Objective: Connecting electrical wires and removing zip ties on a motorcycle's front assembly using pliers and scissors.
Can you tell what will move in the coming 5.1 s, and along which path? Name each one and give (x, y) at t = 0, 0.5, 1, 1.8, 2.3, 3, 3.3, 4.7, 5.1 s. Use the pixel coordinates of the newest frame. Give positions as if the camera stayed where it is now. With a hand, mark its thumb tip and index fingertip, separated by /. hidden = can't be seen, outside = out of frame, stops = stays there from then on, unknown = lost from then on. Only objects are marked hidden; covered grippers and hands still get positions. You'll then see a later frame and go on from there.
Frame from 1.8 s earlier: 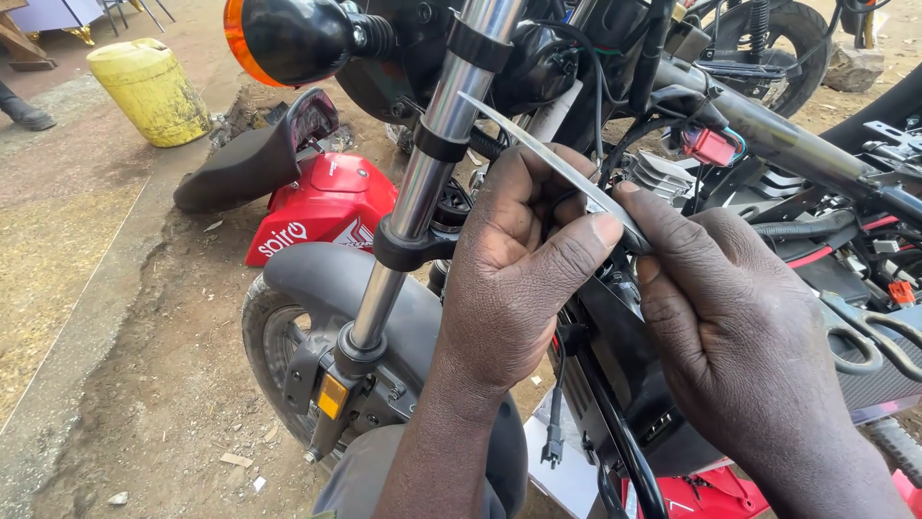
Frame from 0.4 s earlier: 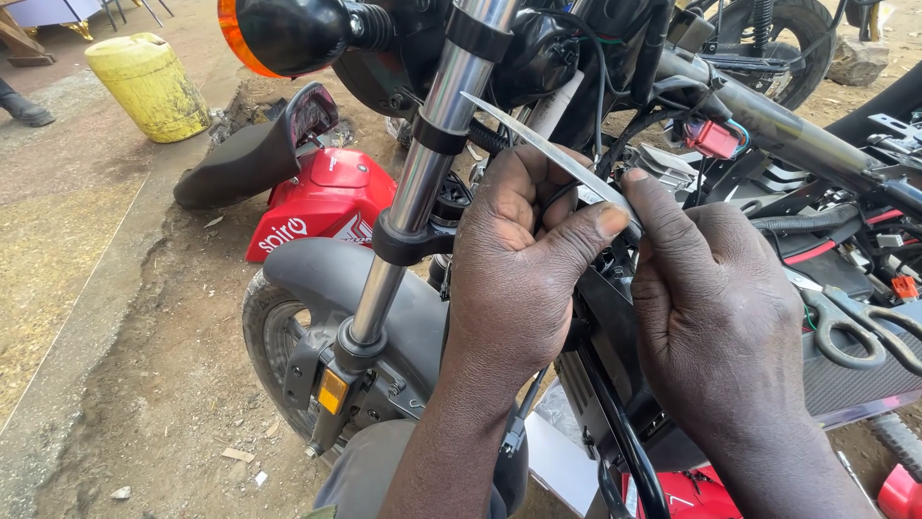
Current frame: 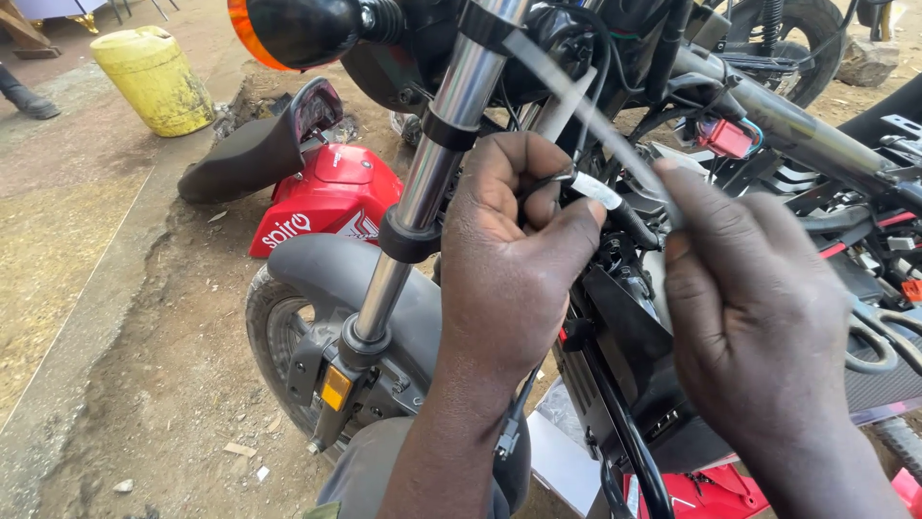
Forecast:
knife with black-wrapped handle: (641, 170) (613, 204) (614, 201) (642, 172) (615, 206) (613, 196) (617, 193) (676, 122) (704, 114)
black cable with plug connector: (530, 378) (545, 353) (522, 379) (520, 380) (539, 358) (534, 372) (531, 381) (575, 302) (582, 295)
left hand: (595, 203)/(565, 171) (605, 221)/(581, 173) (623, 224)/(581, 173) (582, 203)/(555, 176) (569, 181)/(573, 180) (623, 210)/(586, 150) (623, 207)/(582, 163) (576, 183)/(582, 169) (589, 178)/(581, 164)
right hand: (683, 233)/(666, 167) (659, 252)/(636, 187) (664, 249)/(645, 185) (690, 230)/(673, 174) (663, 249)/(636, 190) (667, 243)/(645, 184) (667, 238)/(652, 180) (606, 171)/(603, 190) (636, 170)/(629, 186)

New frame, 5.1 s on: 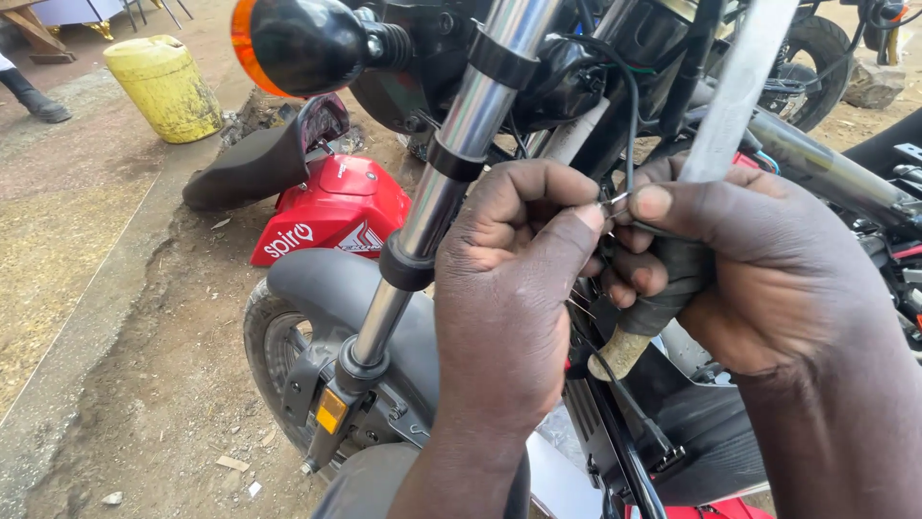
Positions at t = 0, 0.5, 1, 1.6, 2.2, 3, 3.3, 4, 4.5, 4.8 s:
knife with black-wrapped handle: (713, 148) (698, 154) (737, 154) (631, 235) (631, 227) (716, 191) (745, 202) (846, 148) (834, 146) (747, 152)
black cable with plug connector: (583, 332) (581, 307) (588, 363) (625, 278) (588, 334) (591, 348) (588, 346) (621, 305) (643, 289) (654, 262)
left hand: (592, 211)/(584, 198) (599, 209)/(609, 216) (618, 226)/(635, 232) (609, 238)/(616, 212) (647, 259)/(634, 213) (595, 221)/(606, 205) (581, 224)/(615, 200) (675, 162)/(681, 191) (710, 170)/(724, 136) (716, 147)/(727, 116)
right hand: (641, 203)/(634, 219) (624, 215)/(624, 221) (652, 211)/(651, 217) (683, 280)/(660, 254) (665, 253)/(677, 260) (696, 231)/(648, 236) (630, 225)/(645, 184) (743, 159)/(721, 164) (743, 152)/(719, 174) (760, 187)/(739, 203)

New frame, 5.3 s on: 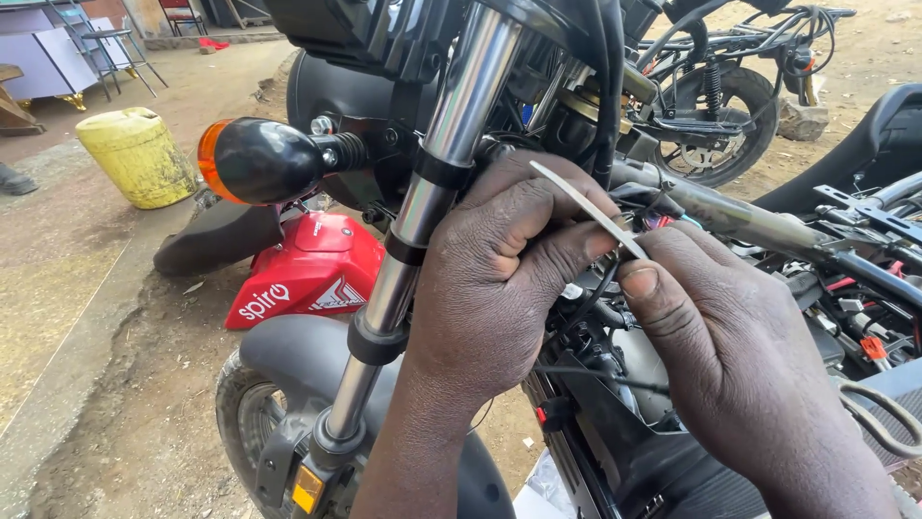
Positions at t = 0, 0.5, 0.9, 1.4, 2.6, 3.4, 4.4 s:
knife with black-wrapped handle: (622, 238) (634, 243) (615, 212) (601, 193) (726, 240) (638, 269) (645, 267)
black cable with plug connector: (555, 369) (630, 331) (608, 296) (594, 262) (599, 330) (572, 308) (589, 319)
left hand: (616, 223)/(617, 227) (633, 247)/(627, 220) (624, 226)/(610, 195) (608, 207)/(596, 178) (567, 247)/(601, 236) (559, 251)/(565, 298) (576, 298)/(573, 310)
right hand: (635, 267)/(640, 306) (629, 263)/(648, 264) (630, 243)/(643, 230) (618, 226)/(636, 236) (610, 290)/(613, 271) (565, 331)/(585, 329) (596, 308)/(596, 303)

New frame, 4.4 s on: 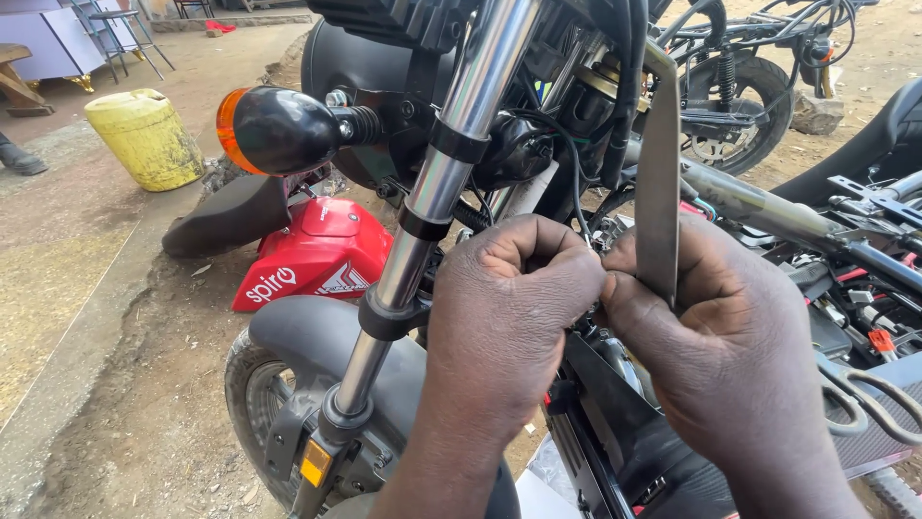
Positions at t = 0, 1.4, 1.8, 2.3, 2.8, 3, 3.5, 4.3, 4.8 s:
knife with black-wrapped handle: (657, 245) (746, 223) (718, 241) (753, 263) (747, 244) (755, 247) (642, 264) (649, 259) (660, 233)
black cable with plug connector: (599, 296) (567, 274) (591, 273) (583, 263) (620, 264) (639, 257) (630, 263) (621, 275) (620, 278)
left hand: (587, 274)/(584, 286) (580, 299)/(585, 272) (607, 289)/(560, 182) (601, 270)/(613, 264) (607, 247)/(625, 254) (632, 261)/(648, 252) (634, 258)/(653, 246) (682, 291)/(659, 236) (680, 283)/(675, 240)
right hand: (606, 285)/(606, 281) (652, 269)/(654, 258) (639, 274)/(627, 283) (676, 283)/(668, 227) (681, 260)/(668, 213) (662, 264)/(660, 260) (662, 288)/(673, 318) (665, 272)/(688, 303) (666, 269)/(691, 287)

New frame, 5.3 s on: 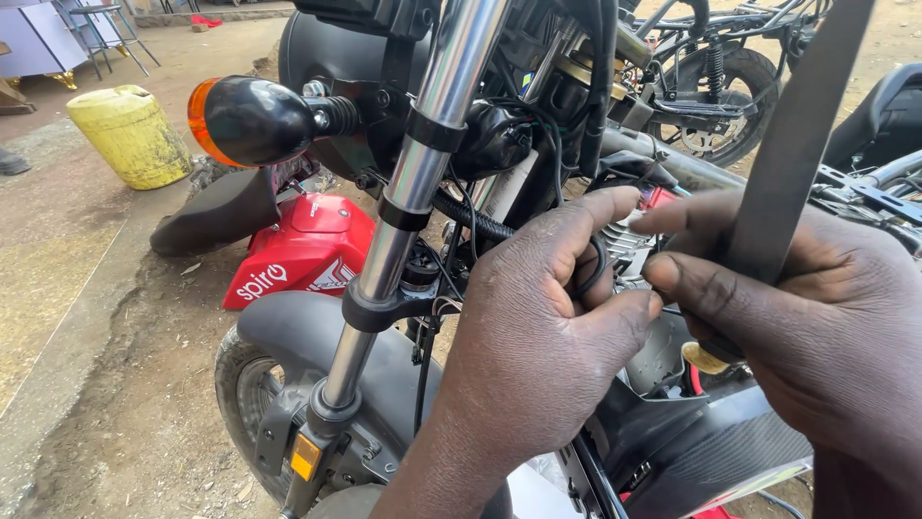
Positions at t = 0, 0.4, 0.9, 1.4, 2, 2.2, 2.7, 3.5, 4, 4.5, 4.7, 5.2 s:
knife with black-wrapped handle: (766, 216) (868, 199) (883, 337) outside (762, 360) stops
black cable with plug connector: (599, 262) (590, 251) (568, 270) (585, 278) (548, 282) (546, 279) (538, 276) (573, 301) (578, 328) (576, 338) (563, 313) (531, 306)
left hand: (650, 296)/(646, 195) (593, 272)/(616, 192) (577, 286)/(552, 277) (585, 299)/(579, 285) (559, 305)/(552, 241) (544, 302)/(551, 233) (537, 304)/(542, 229) (477, 281)/(486, 254) (443, 346)/(480, 337) (476, 279)/(484, 266) (464, 265)/(471, 259) (488, 269)/(507, 244)
right hand: (659, 268)/(644, 215) (768, 242)/(755, 223) (910, 374)/(862, 326) (769, 334)/(739, 301) (689, 310)/(714, 322) (675, 270)/(663, 274) (558, 239)/(563, 249) (570, 262)/(581, 255) (592, 255)/(594, 248) (599, 266)/(578, 247) (575, 277)/(561, 254) (542, 286)/(532, 262)

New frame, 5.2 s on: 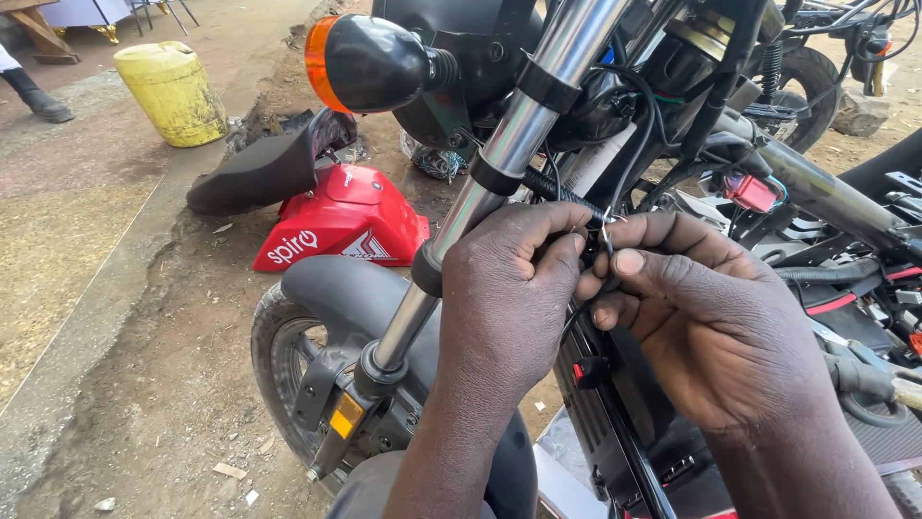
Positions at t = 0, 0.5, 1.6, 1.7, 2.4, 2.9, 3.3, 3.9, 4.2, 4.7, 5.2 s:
black cable with plug connector: (606, 281) (609, 279) (636, 279) (641, 285) (702, 333) hidden hidden hidden hidden (804, 323) (840, 230)
left hand: (565, 240)/(587, 216) (576, 243)/(595, 236) (555, 224)/(566, 222) (560, 227)/(569, 218) (593, 199)/(621, 178) (590, 181)/(611, 184) (588, 228)/(592, 203) (582, 247)/(580, 223) (582, 249)/(581, 236) (574, 241)/(587, 248) (586, 253)/(601, 224)
right hand: (622, 261)/(612, 237) (627, 262)/(611, 241) (645, 252)/(626, 188) (636, 254)/(620, 181) (678, 243)/(636, 213) (683, 243)/(652, 209) (649, 251)/(654, 151) (629, 237)/(614, 141) (634, 250)/(619, 176) (831, 273)/(793, 159) (883, 266)/(891, 101)

